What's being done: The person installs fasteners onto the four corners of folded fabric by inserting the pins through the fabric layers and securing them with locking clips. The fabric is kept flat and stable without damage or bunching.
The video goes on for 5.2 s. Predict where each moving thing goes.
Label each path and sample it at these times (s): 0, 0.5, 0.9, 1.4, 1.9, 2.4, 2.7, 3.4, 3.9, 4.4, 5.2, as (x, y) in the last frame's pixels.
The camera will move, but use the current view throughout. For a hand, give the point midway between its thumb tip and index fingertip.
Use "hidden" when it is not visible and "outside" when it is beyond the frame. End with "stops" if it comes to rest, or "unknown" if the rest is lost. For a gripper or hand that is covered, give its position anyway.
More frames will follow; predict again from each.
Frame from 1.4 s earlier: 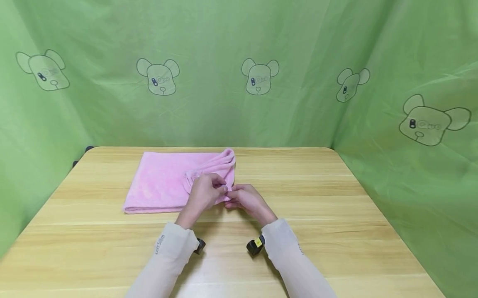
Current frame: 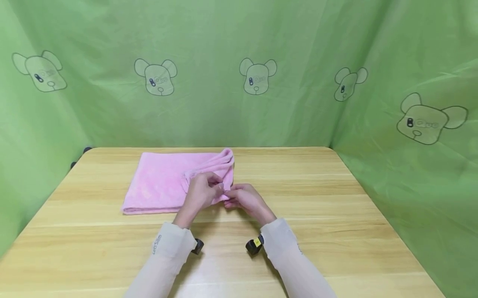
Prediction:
round blue fastener cap: hidden hidden hidden hidden hidden hidden (223, 189) (222, 191) (225, 198) stops
left hand: (234, 184) (233, 184) (233, 184) (233, 185) (233, 186) (236, 187) (237, 189) (237, 193) (228, 184) (213, 179) (219, 181)

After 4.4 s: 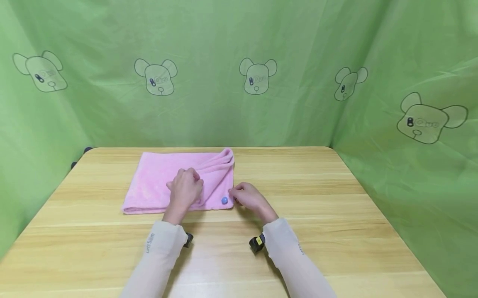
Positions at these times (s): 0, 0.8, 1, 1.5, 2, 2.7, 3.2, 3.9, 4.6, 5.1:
left hand: (213, 179) (219, 181) (221, 179) (215, 185) (216, 185) (228, 190) (231, 189) (233, 186) (218, 174) (224, 181)

